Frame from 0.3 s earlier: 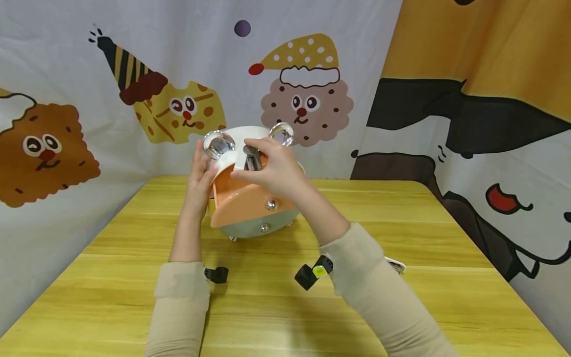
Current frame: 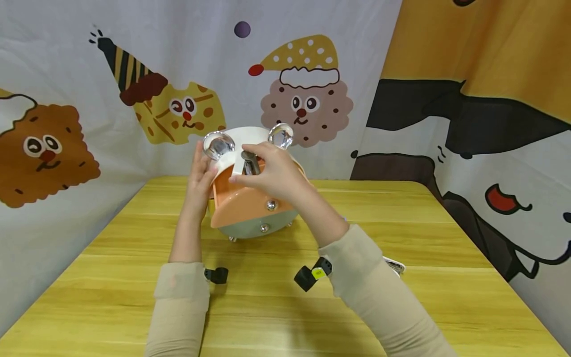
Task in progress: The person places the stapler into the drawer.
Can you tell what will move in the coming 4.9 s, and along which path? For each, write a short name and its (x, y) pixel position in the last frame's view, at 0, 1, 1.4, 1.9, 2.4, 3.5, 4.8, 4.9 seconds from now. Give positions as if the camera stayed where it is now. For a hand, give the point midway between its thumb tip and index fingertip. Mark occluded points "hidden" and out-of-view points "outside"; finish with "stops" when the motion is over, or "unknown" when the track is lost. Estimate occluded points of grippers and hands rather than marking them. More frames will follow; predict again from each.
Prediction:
gray and white stapler: (246, 165) (227, 190) (227, 190) (227, 190) (227, 190) (227, 190) hidden hidden
peach drawer: (262, 200) (262, 200) (262, 200) (262, 200) (264, 201) (261, 194) (257, 176) (257, 176)
right hand: (237, 163) (244, 159) (259, 158) (273, 176) (276, 195) (268, 198) (261, 179) (262, 181)

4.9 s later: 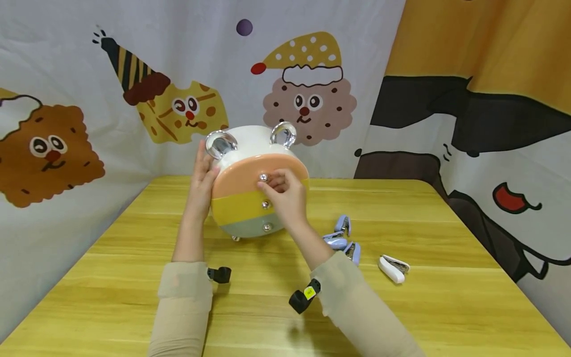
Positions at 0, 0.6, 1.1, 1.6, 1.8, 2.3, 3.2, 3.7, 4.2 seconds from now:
yellow drawer: (260, 204) (260, 204) (261, 204) (262, 206) (263, 208) (266, 214) (269, 219) stops
right hand: (265, 180) (268, 202) (264, 205) (266, 208) (268, 211) (270, 220) (274, 228) (280, 222) (318, 199)

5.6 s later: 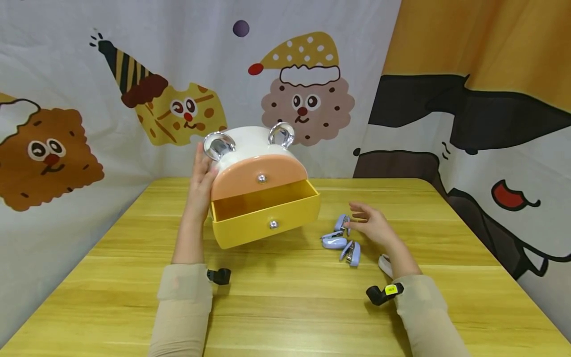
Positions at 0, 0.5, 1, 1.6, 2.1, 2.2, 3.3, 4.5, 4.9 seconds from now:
light blue mini stapler: (343, 224) (343, 224) (343, 224) (344, 223) (347, 210) (346, 206) (318, 183) hidden (288, 202)
right hand: (349, 213) (348, 220) (347, 224) (348, 222) (351, 209) (351, 206) (321, 183) (301, 184) (310, 182)

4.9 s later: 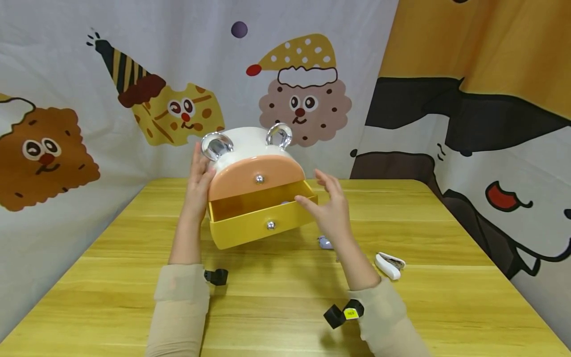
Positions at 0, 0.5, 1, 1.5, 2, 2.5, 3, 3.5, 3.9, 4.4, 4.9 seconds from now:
light blue mini stapler: (326, 243) (326, 243) (326, 243) (326, 243) (326, 243) (330, 241) (331, 241) (333, 238) (337, 229) (342, 216) (337, 204)
right hand: (307, 183) (322, 190) (332, 204) (331, 217) (330, 231) (329, 238) (330, 241) (332, 238) (335, 229) (340, 216) (335, 204)

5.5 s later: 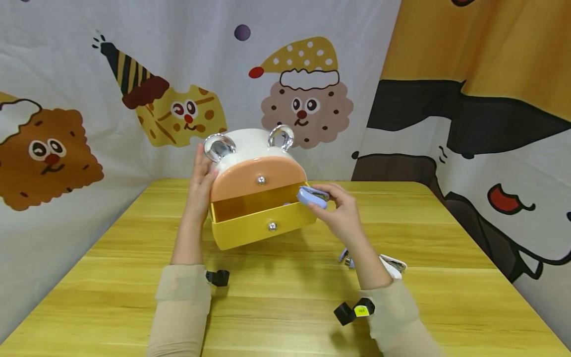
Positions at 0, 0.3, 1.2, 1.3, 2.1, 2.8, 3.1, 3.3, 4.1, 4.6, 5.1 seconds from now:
light blue mini stapler: (313, 197) (302, 193) (284, 194) (283, 195) (267, 205) stops
right hand: (312, 196) (301, 192) (281, 191) (281, 192) (284, 196) (308, 209) (320, 216) (326, 221) (345, 240) (349, 248) (350, 254)

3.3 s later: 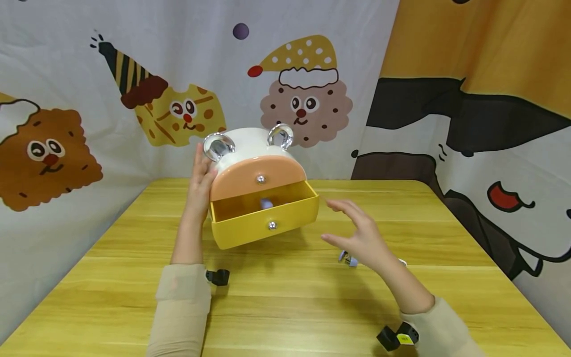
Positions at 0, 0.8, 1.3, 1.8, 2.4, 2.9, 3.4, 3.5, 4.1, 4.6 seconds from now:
light blue mini stapler: (349, 258) (349, 258) (349, 258) (350, 253) (350, 254) (350, 249) (349, 239) (347, 236) (340, 221) (314, 208)
right hand: (326, 220) (345, 238) (349, 247) (350, 253) (347, 256) (347, 250) (344, 239) (343, 236) (332, 219) (310, 206)

